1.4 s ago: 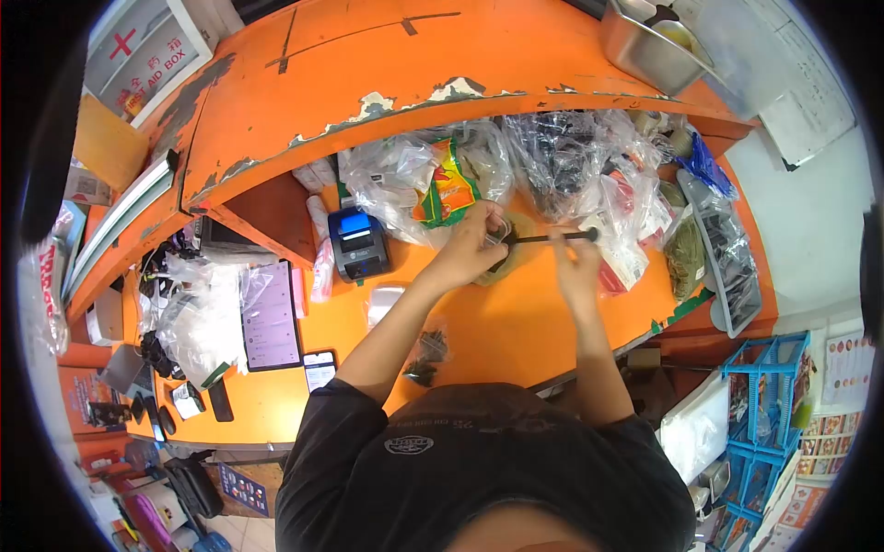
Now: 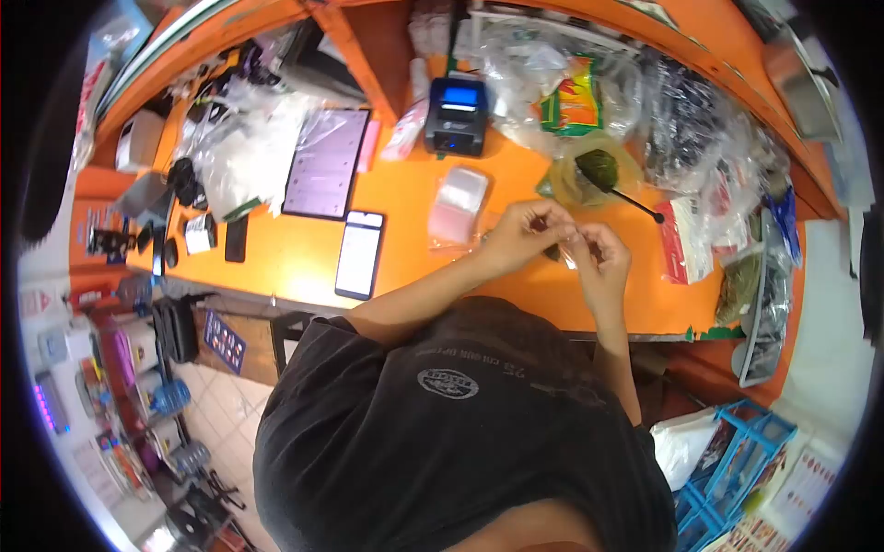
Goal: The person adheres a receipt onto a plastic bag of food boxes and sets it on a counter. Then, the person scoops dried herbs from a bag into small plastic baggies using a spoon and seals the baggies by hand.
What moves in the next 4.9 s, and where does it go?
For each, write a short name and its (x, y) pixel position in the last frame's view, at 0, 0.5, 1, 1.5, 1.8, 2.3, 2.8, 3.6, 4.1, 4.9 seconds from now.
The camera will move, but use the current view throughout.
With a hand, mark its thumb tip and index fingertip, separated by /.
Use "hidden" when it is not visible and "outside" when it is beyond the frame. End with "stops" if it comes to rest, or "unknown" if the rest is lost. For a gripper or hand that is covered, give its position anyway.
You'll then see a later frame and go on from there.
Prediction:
small clear zip baggie: (561, 246) (490, 246) stops
small clear zip baggie: hidden hidden (474, 186) (539, 205) (563, 213) (576, 216) (569, 222) (570, 218) (570, 206) (542, 202)
left hand: (569, 229)/(570, 229) (469, 229)/(469, 228) (481, 182)/(473, 181) (538, 195)/(525, 196) (566, 226)/(555, 231) (574, 227)/(557, 238) (552, 238)/(543, 222) (569, 234)/(568, 203) (569, 225)/(566, 186) (557, 228)/(551, 177)
right hand: (572, 233)/(573, 236) (555, 266)/(555, 272) (540, 250)/(539, 253) (541, 223)/(533, 225) (560, 230)/(563, 233) (569, 235)/(568, 234) (577, 235)/(579, 241) (568, 235)/(569, 226) (594, 226)/(597, 220) (663, 184)/(668, 198)

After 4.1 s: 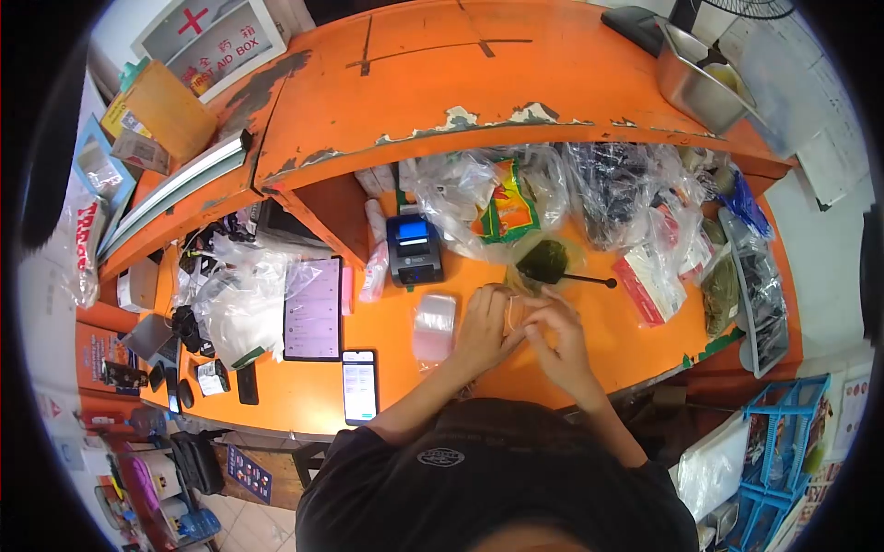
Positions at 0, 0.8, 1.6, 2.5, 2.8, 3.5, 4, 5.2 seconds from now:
long black spoon: (575, 277) (582, 261) (573, 269) (567, 278) (567, 271) (566, 274) (605, 266) (593, 262)
small clear zip baggie: (517, 312) (494, 314) (497, 307) (491, 302) (488, 298) (482, 289) (542, 229) (558, 249)
left hand: (522, 326)/(510, 295) (513, 332)/(497, 290) (506, 324)/(498, 291) (507, 316)/(492, 274) (507, 312)/(490, 273) (503, 301)/(482, 264) (557, 244)/(552, 214) (565, 262)/(562, 238)
right hand: (539, 323)/(542, 316) (605, 250)/(615, 259) (567, 276)/(560, 267) (557, 282)/(551, 274) (558, 273)/(556, 268) (572, 266)/(565, 267) (632, 258)/(623, 271) (597, 275)/(593, 265)

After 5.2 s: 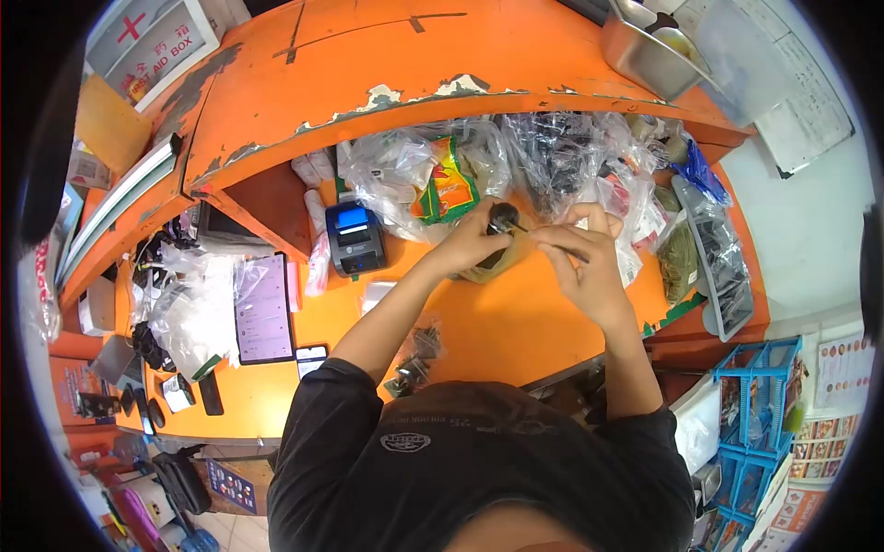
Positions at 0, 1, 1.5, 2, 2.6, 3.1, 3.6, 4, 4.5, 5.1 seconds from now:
long black spoon: (539, 236) (524, 222) (525, 228) stops
small clear zip baggie: (500, 225) (494, 225) (503, 228) (480, 278) (423, 341) (406, 369) hidden hidden hidden hidden
small clear zip baggie: hidden hidden hidden hidden hidden (383, 304) (431, 288) (459, 300) (458, 297) (471, 290)
left hand: (508, 238)/(504, 214) (506, 234)/(489, 202) (519, 240)/(501, 201) (480, 260)/(481, 253) (409, 326)/(411, 330) (379, 308)/(376, 304) (432, 298)/(422, 310) (456, 304)/(450, 316) (452, 310)/(446, 305) (479, 307)/(464, 269)
right hand: (540, 251)/(535, 240) (526, 229)/(538, 199) (516, 231)/(515, 224) (494, 263)/(494, 259) (455, 342)/(459, 342) (463, 336)/(466, 335) (441, 311)/(438, 309) (456, 312)/(458, 317) (473, 304)/(474, 305) (488, 290)/(490, 283)

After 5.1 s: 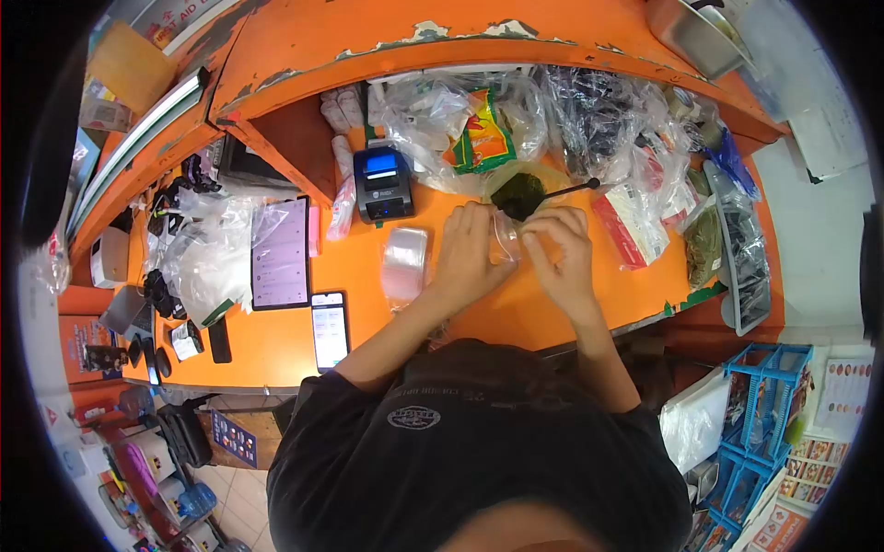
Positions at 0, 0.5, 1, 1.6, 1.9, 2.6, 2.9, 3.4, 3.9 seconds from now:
long black spoon: (558, 193) (558, 193) (540, 193) (545, 202) (543, 199) (545, 203) (564, 199) (613, 186) (590, 166)
small clear zip baggie: (504, 237) (499, 232) (461, 220) (446, 219) (443, 225) (444, 212) (453, 181) (527, 176) (531, 183)
left hand: (509, 257)/(498, 216) (508, 242)/(495, 209) (481, 220)/(460, 188) (473, 225)/(451, 187) (474, 228)/(452, 192) (478, 219)/(452, 177) (487, 189)/(465, 144) (546, 186)/(540, 150) (541, 195)/(538, 165)
right hand: (523, 238)/(525, 230) (526, 229)/(532, 222) (535, 190)/(537, 190) (532, 205)/(529, 198) (533, 200)/(530, 199) (547, 195)/(540, 198) (574, 191)/(562, 194) (644, 182)/(631, 191) (611, 160)/(600, 159)

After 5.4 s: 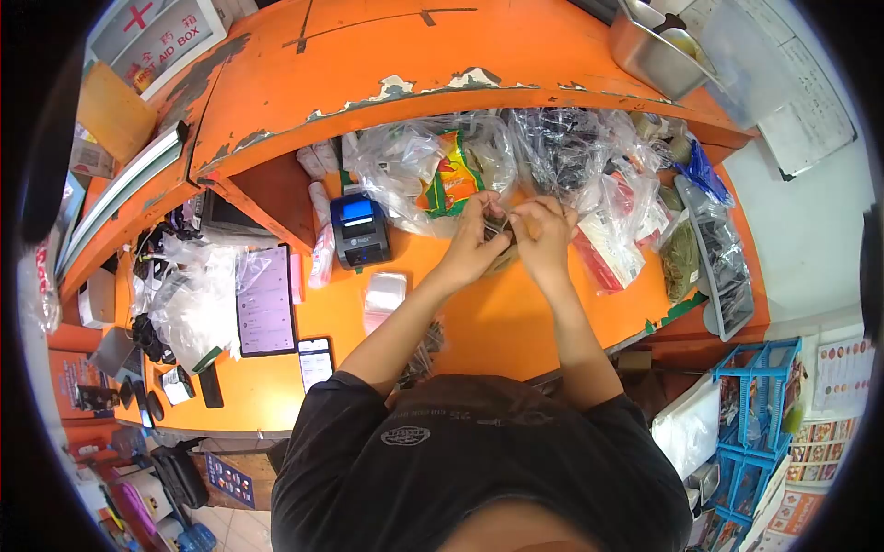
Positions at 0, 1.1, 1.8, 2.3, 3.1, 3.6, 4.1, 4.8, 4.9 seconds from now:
small clear zip baggie: (496, 226) (501, 235) (430, 291) (382, 373) hidden hidden hidden hidden hidden
small clear zip baggie: hidden hidden hidden (387, 297) (472, 275) (474, 277) (481, 284) (466, 269) (458, 268)
left hand: (506, 237)/(494, 197) (492, 220)/(496, 211) (414, 284)/(413, 282) (384, 307)/(381, 302) (459, 267)/(453, 278) (471, 287)/(467, 292) (485, 307)/(478, 256) (476, 282)/(458, 251) (474, 280)/(453, 249)
right hand: (515, 221)/(515, 215) (521, 233)/(520, 225) (466, 301)/(469, 303) (460, 311)/(464, 312) (469, 288)/(469, 290) (478, 293)/(478, 295) (487, 282)/(482, 288) (542, 254)/(548, 248) (556, 238)/(563, 238)

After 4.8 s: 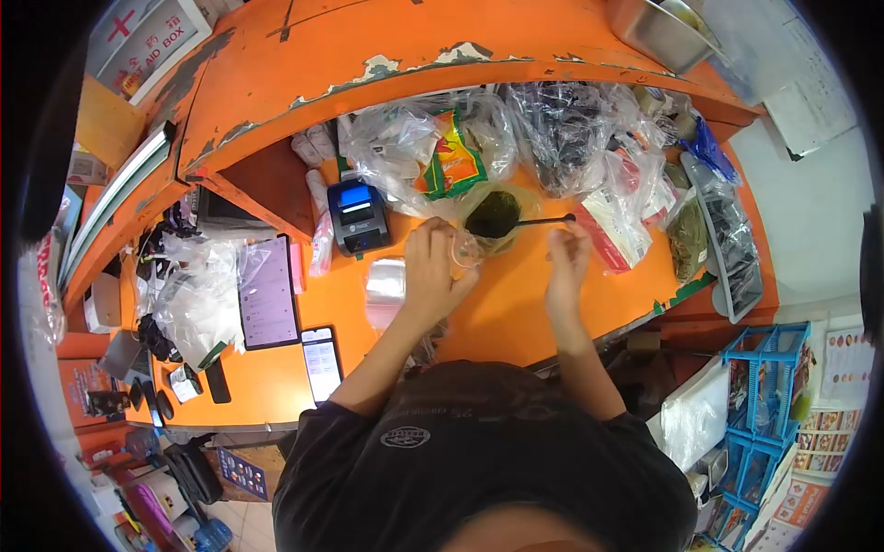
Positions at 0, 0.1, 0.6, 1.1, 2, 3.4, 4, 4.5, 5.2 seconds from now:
long black spoon: (536, 221) (538, 223) (534, 217) (533, 219) (524, 221) (515, 221) (536, 217) (552, 214) (568, 202)
small clear zip baggie: (466, 251) (458, 251) (450, 253) (492, 273) (435, 262) (420, 256) (424, 230) (455, 177) (470, 190)
left hand: (477, 265)/(456, 233) (475, 263)/(451, 231) (465, 261)/(447, 233) (499, 285)/(493, 255) (451, 269)/(431, 241) (445, 265)/(419, 230) (449, 243)/(420, 203) (480, 195)/(464, 156) (488, 206)/(481, 171)
right hand: (545, 234)/(551, 228) (560, 217)/(567, 217) (557, 202)/(572, 203) (549, 209)/(543, 211) (511, 230)/(503, 221) (518, 216)/(514, 215) (548, 210)/(536, 217) (579, 208)/(564, 214) (608, 196)/(597, 208)

